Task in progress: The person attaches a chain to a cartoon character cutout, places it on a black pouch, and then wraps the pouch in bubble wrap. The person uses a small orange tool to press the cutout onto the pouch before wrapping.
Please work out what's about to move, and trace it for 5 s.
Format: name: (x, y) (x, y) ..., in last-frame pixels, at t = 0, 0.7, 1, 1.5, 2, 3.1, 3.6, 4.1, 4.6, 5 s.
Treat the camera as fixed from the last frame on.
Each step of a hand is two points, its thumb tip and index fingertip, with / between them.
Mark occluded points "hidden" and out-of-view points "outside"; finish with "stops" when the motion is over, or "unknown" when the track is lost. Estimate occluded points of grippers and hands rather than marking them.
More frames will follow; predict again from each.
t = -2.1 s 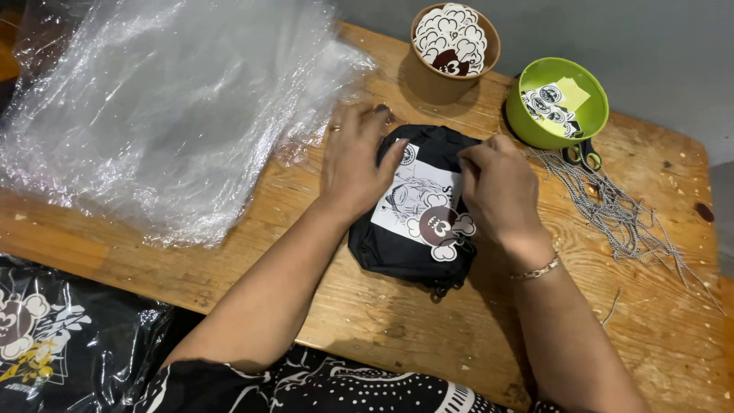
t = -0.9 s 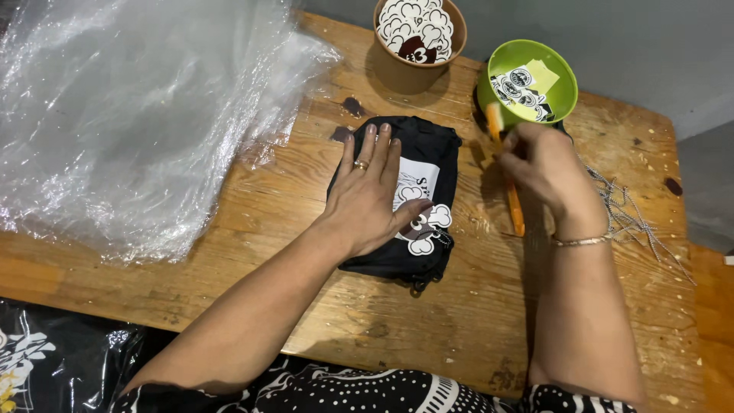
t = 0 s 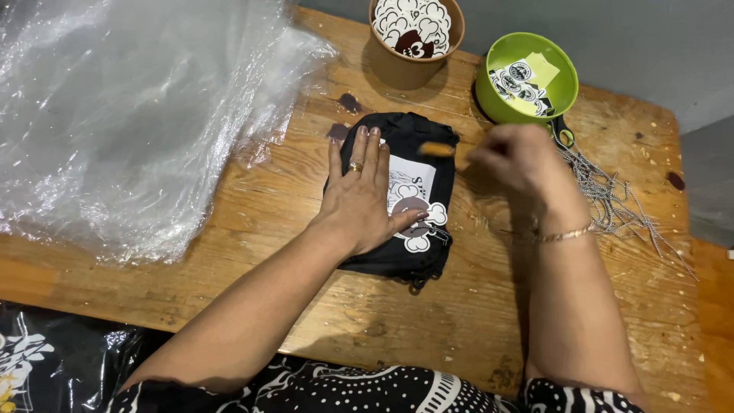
orange toothbrush: (479, 155) (470, 157) (457, 170) (483, 130) (469, 179) (463, 194) (466, 236) (485, 181) (482, 169) (440, 161)
left hand: (428, 211)/(383, 149) (428, 210)/(381, 148) (430, 211)/(382, 150) (430, 213)/(383, 148) (428, 212)/(383, 148) (382, 156)/(384, 131) (394, 168)/(385, 138) (411, 188)/(383, 133) (396, 198)/(381, 133) (400, 188)/(382, 136)
right hand: (468, 162)/(475, 159) (465, 162)/(468, 157) (440, 168)/(451, 162) (471, 127)/(484, 128) (458, 187)/(461, 187) (464, 196)/(464, 199) (463, 233)/(473, 231) (492, 185)/(497, 194) (477, 174)/(480, 181) (416, 173)/(410, 159)

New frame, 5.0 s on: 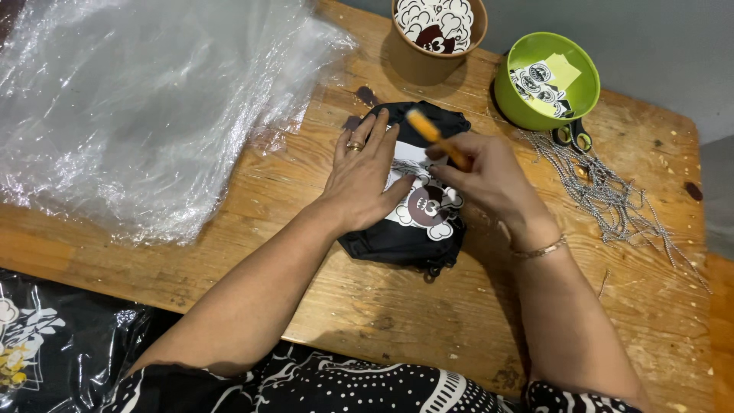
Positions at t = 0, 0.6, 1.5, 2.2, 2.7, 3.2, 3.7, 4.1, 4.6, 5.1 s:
orange toothbrush: (455, 157) (439, 168) (514, 143) (505, 134) (451, 220) (473, 229) (517, 144) (498, 161) (489, 181) (512, 142)
right hand: (430, 168)/(425, 153) (427, 178)/(404, 162) (509, 149)/(508, 140) (498, 135)/(504, 129) (453, 220)/(452, 225) (485, 225)/(475, 226) (516, 149)/(516, 140) (496, 167)/(484, 159) (486, 187)/(474, 182) (504, 141)/(511, 138)

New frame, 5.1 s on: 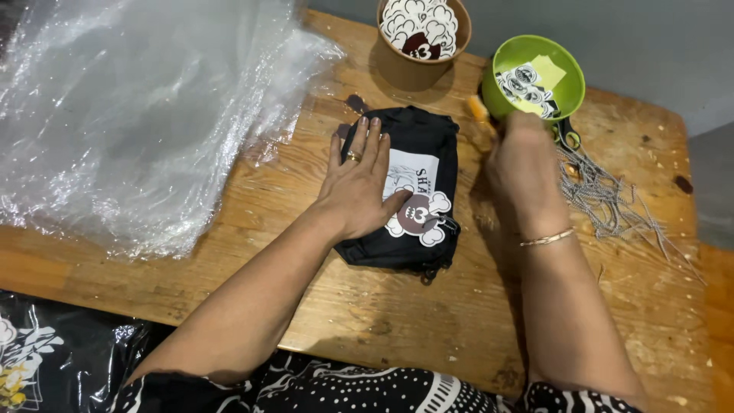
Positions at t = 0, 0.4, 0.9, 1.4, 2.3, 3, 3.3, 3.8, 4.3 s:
orange toothbrush: (502, 142) (491, 160) stops
left hand: (409, 194)/(383, 139) (409, 192)/(389, 137) (398, 195)/(388, 141) (397, 197)/(388, 142) (399, 185)/(389, 141) (394, 160)/(386, 119) (387, 154)/(389, 127) (266, 88)/(257, 68) (219, 112)/(229, 105)
right hand: (495, 141)/(502, 138) (489, 146)/(501, 149) (387, 176)/(409, 138) (386, 176)/(406, 137) (395, 162)/(412, 138) (400, 153)/(416, 127) (404, 154)/(416, 136) (401, 160)/(410, 135) (406, 163)/(417, 134)

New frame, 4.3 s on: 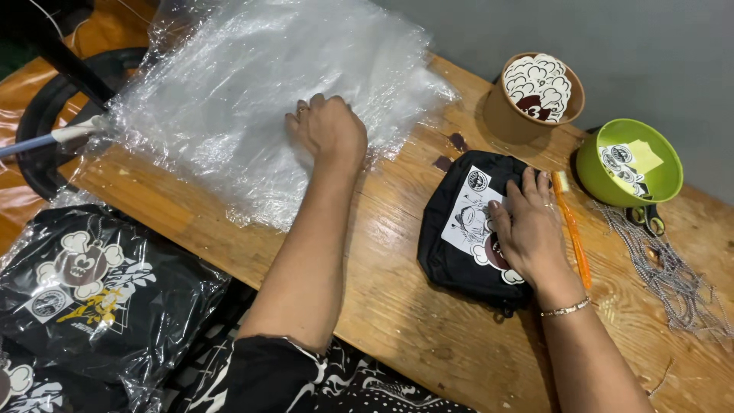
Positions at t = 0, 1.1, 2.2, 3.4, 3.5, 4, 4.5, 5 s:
clear plastic bag: (281, 115) (278, 138) (452, 166) (599, 188) (592, 182) (507, 121) (497, 122) (452, 141)
left hand: (338, 119)/(346, 115) (432, 116)/(430, 111) (369, 80)/(339, 98) (459, 201)/(467, 169) (451, 187)/(462, 170) (430, 108)/(425, 110) (421, 111)/(384, 102) (511, 251)/(492, 197)
right hand: (494, 204)/(507, 182) (492, 203)/(509, 184) (539, 236)/(531, 232) outside outside (545, 194)/(514, 176) (525, 188)/(526, 194) (504, 206)/(502, 199)

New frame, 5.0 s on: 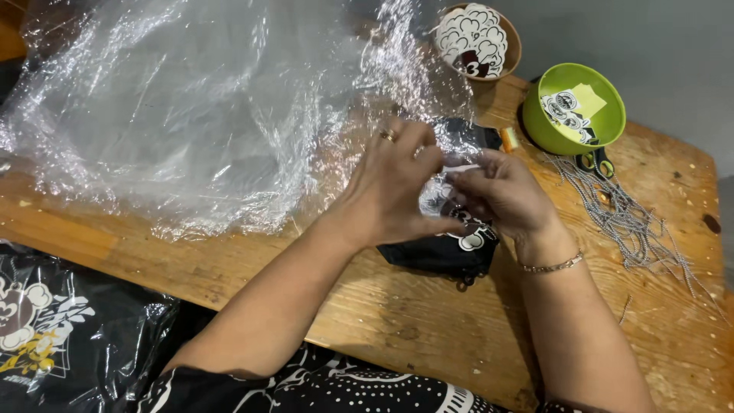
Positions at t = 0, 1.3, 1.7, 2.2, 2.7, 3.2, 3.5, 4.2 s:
black pouch with white label and skull tag: (438, 197) (438, 197) (438, 197) (438, 197) (438, 197) (438, 197) (435, 195) (465, 237)
clear plastic bag: (384, 115) (374, 112) (374, 119) (373, 122) (376, 122) (370, 112) stops
left hand: (459, 223)/(431, 170) (429, 162)/(433, 165) (437, 169)/(423, 155) (444, 208)/(426, 179) (409, 171)/(413, 159) (400, 155)/(408, 147) (399, 145)/(404, 136) (404, 145)/(410, 148)
right hand: (450, 175)/(448, 168) (443, 165)/(443, 152) (451, 163)/(450, 158) (445, 168)/(452, 156) (456, 165)/(471, 143) (487, 145)/(490, 131) (481, 150)/(486, 123) (520, 196)/(527, 184)

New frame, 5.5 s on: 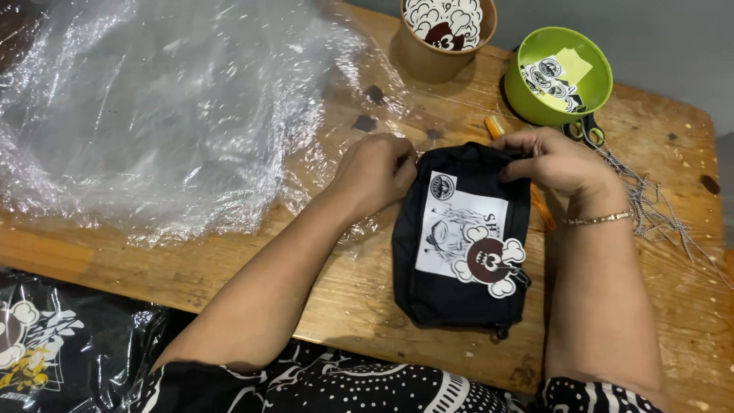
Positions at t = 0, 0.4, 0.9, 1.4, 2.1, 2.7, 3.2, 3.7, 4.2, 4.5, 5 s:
black pouch with white label and skull tag: (462, 234) (450, 230) (432, 220) (429, 221) (429, 221) (429, 221) (429, 218) (434, 207) (436, 196) (435, 195) (446, 200)
clear plastic bag: (333, 126) (347, 128) (348, 123) (345, 123) (351, 125) (357, 121) (354, 120) (360, 120) (363, 114) (366, 109) (365, 97)
left hand: (405, 162)/(399, 177) (413, 156)/(405, 164) (406, 172)/(404, 167) (412, 167)/(407, 161) (438, 176)/(413, 142) (404, 189)/(397, 171) (387, 196)/(384, 183) (405, 197)/(403, 187) (395, 192)/(399, 185) (388, 189)/(390, 177) (377, 184)/(372, 157)
right hand: (501, 179)/(480, 159) (492, 179)/(473, 154) (466, 171)/(467, 154) (440, 158)/(434, 123) (435, 131)/(427, 127) (453, 119)/(446, 117) (472, 169)/(475, 141) (471, 160)/(473, 145) (479, 147)/(489, 129) (481, 145)/(465, 111) (497, 154)/(483, 125)

